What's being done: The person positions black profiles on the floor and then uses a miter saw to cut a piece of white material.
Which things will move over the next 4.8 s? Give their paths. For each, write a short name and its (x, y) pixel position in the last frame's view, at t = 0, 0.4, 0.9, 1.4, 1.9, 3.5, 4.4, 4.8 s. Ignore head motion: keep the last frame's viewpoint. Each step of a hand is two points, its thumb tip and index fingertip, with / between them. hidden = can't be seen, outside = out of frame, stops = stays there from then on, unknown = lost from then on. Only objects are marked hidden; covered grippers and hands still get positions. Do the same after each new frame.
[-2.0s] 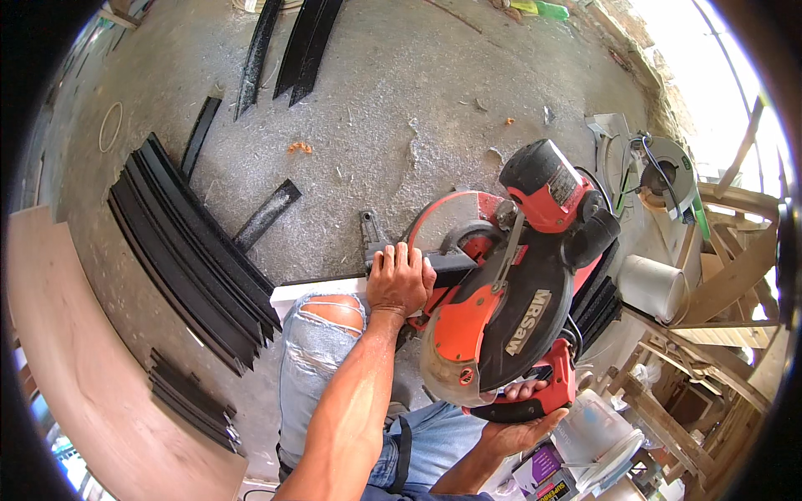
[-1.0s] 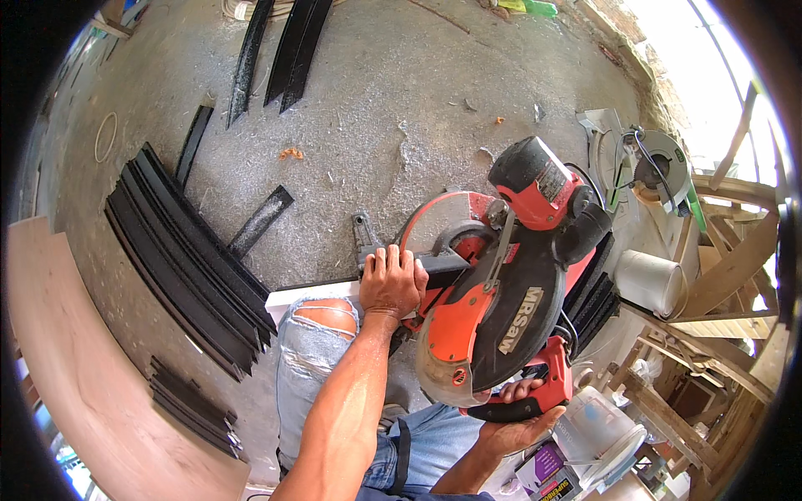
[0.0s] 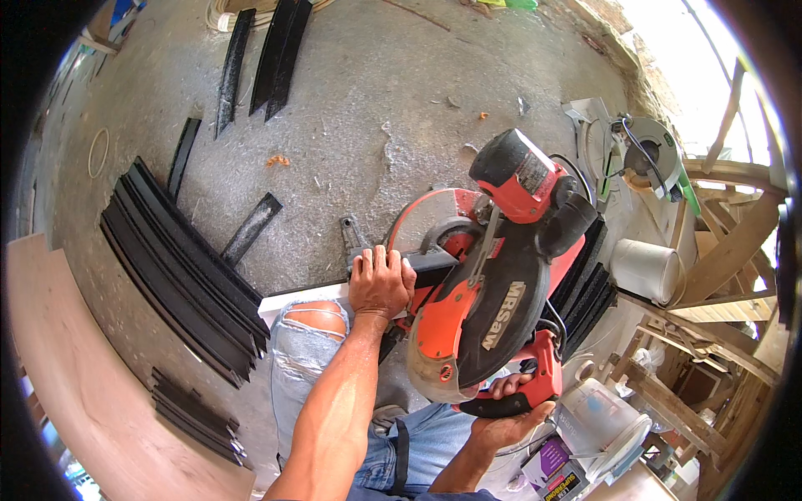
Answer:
right hand: (555, 410)/(526, 377) (552, 411)/(519, 381) (545, 411)/(512, 381) (539, 411)/(508, 380) (536, 414)/(505, 379) (527, 411)/(499, 377) (519, 411)/(492, 376) (517, 412)/(492, 375)

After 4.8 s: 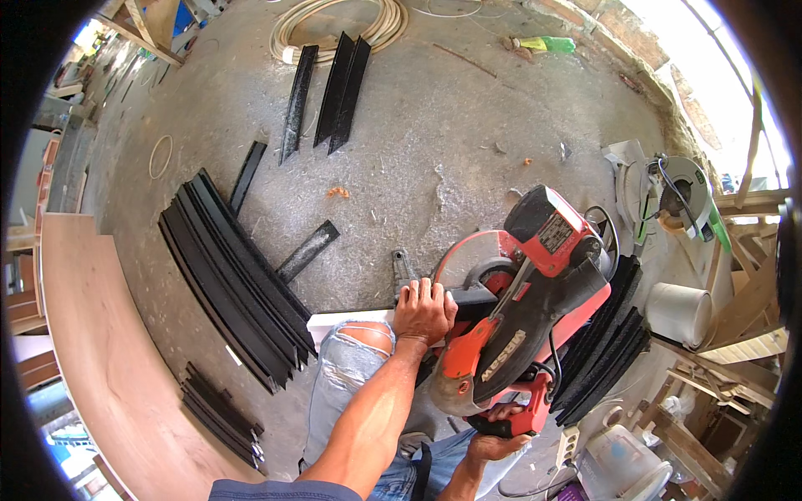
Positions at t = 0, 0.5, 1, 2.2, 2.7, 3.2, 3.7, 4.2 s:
left hand: (449, 296)/(436, 296) (448, 296)/(435, 295) (448, 297)/(436, 295) (446, 295)/(435, 293) (448, 295)/(437, 292) (440, 291)/(429, 288) (439, 288)/(427, 286) (438, 285)/(426, 281)
right hand: (531, 443)/(513, 407) (528, 442)/(511, 407) (522, 443)/(508, 406) (507, 427)/(503, 401) (493, 405)/(506, 397) (486, 399)/(502, 395) (487, 397)/(501, 394) (486, 390)/(500, 389)

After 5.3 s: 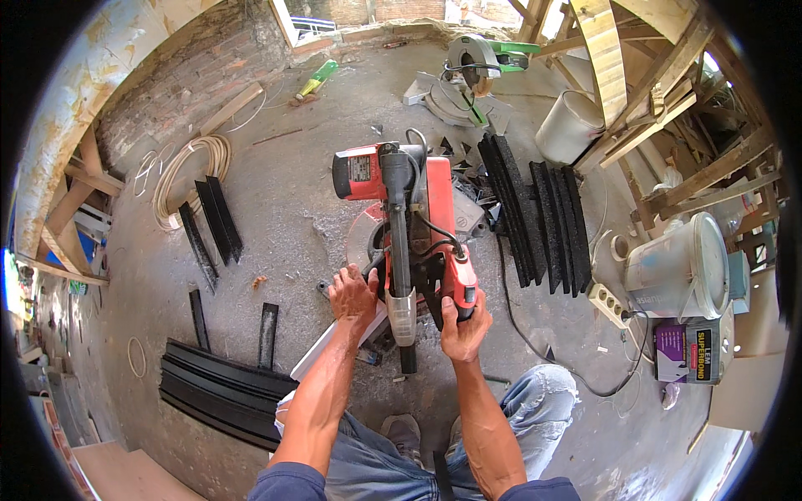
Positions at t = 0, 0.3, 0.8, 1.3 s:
white molding strip: (328, 342) (350, 345) (344, 346) (337, 346)
left hand: (375, 272)/(352, 272) (385, 279)/(352, 272) (371, 297)/(328, 277) (356, 324)/(322, 308)

